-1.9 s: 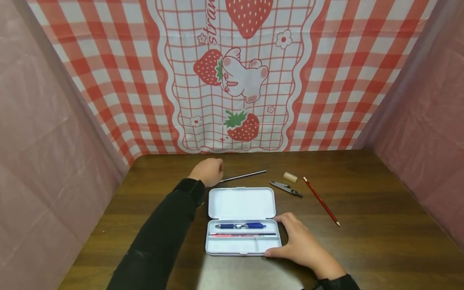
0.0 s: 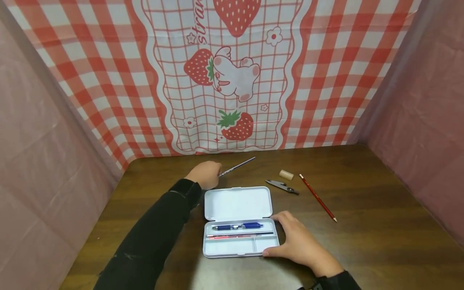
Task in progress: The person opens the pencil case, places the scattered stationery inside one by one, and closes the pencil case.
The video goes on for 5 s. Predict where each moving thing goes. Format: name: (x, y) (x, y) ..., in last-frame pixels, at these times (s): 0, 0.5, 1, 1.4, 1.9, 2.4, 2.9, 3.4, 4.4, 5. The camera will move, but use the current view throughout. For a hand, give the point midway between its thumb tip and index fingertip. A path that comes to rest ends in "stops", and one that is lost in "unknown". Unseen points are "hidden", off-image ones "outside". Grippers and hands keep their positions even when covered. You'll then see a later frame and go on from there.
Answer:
dark blue pencil: (236, 167) (237, 166) (237, 182) (239, 197) (241, 218) (244, 229) stops
left hand: (222, 176) (224, 177) (218, 195) (220, 204) (221, 219) (224, 229) (226, 229) (214, 225) (213, 233) (213, 234)
right hand: (270, 233) (269, 232) (269, 232) (269, 233) (269, 233) (268, 233) (268, 232) (268, 232) (297, 214) (317, 188)

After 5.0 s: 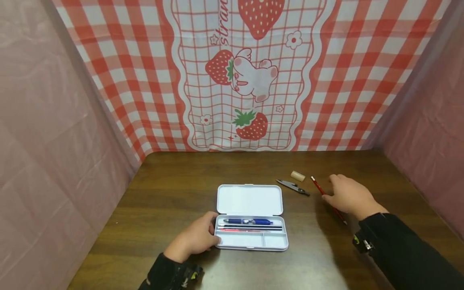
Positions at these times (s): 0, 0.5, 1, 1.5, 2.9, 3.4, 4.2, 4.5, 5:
red pencil: (323, 193) (324, 196) (322, 195) (322, 183) (286, 188) (266, 197) (248, 231) stops
right hand: (329, 191) (329, 197) (330, 199) (325, 185) (289, 192) (271, 201) (253, 231) (254, 230) (258, 231)

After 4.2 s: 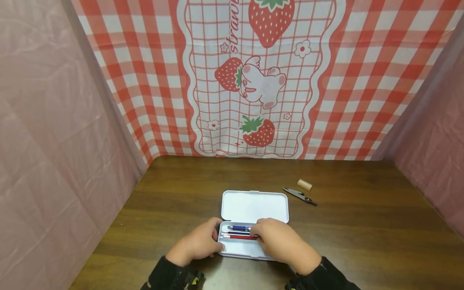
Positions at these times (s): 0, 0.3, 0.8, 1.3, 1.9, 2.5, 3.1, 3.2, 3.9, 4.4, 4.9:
red pencil: (252, 238) (253, 236) (253, 235) (245, 232) stops
gray drawing compass: (300, 196) (300, 196) (300, 196) (300, 196) (300, 196) (300, 196) (295, 195) (295, 194) (295, 190) (291, 181) (276, 189)
right hand: (258, 238) (259, 237) (263, 238) (273, 221) (292, 190) (305, 192) (305, 197) (304, 197) (303, 194) (298, 185) (284, 194)

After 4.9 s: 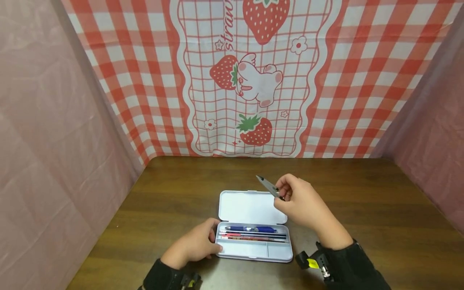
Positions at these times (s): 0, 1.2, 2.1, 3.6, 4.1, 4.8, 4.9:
gray drawing compass: (273, 189) (242, 246) (238, 248) (241, 251) stops
right hand: (281, 194) (253, 246) (244, 247) (308, 181) (307, 175) (302, 181) (299, 178)

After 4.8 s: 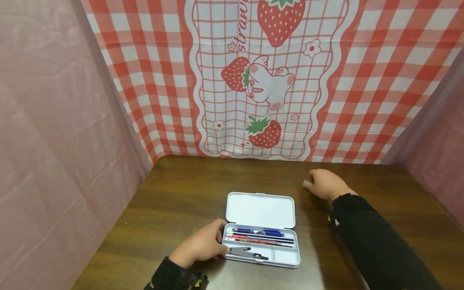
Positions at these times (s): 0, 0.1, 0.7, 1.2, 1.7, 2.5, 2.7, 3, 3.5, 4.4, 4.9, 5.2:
beige eraser: (308, 185) (306, 183) (295, 195) (290, 228) (280, 250) (283, 254) (282, 255) stops
right hand: (311, 185) (308, 182) (298, 196) (293, 229) (284, 249) (288, 253) (288, 256) (286, 256) (287, 254) (295, 195) stops

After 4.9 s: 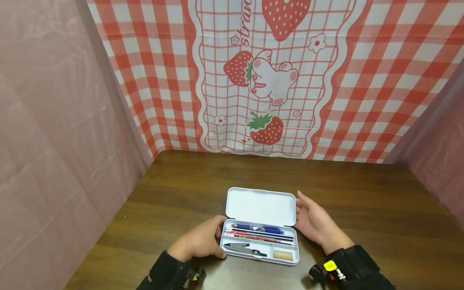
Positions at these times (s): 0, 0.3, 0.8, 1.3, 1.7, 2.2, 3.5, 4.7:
white pencil case: (260, 225) (261, 226) (261, 227) (260, 232) (259, 238) stops
left hand: (232, 238) (232, 240) (232, 239) (232, 240) (232, 241) (231, 240) (231, 239) (236, 230)
right hand: (296, 193) (293, 192) (295, 191) (281, 208) (274, 220) (265, 242) (261, 243) (270, 239)

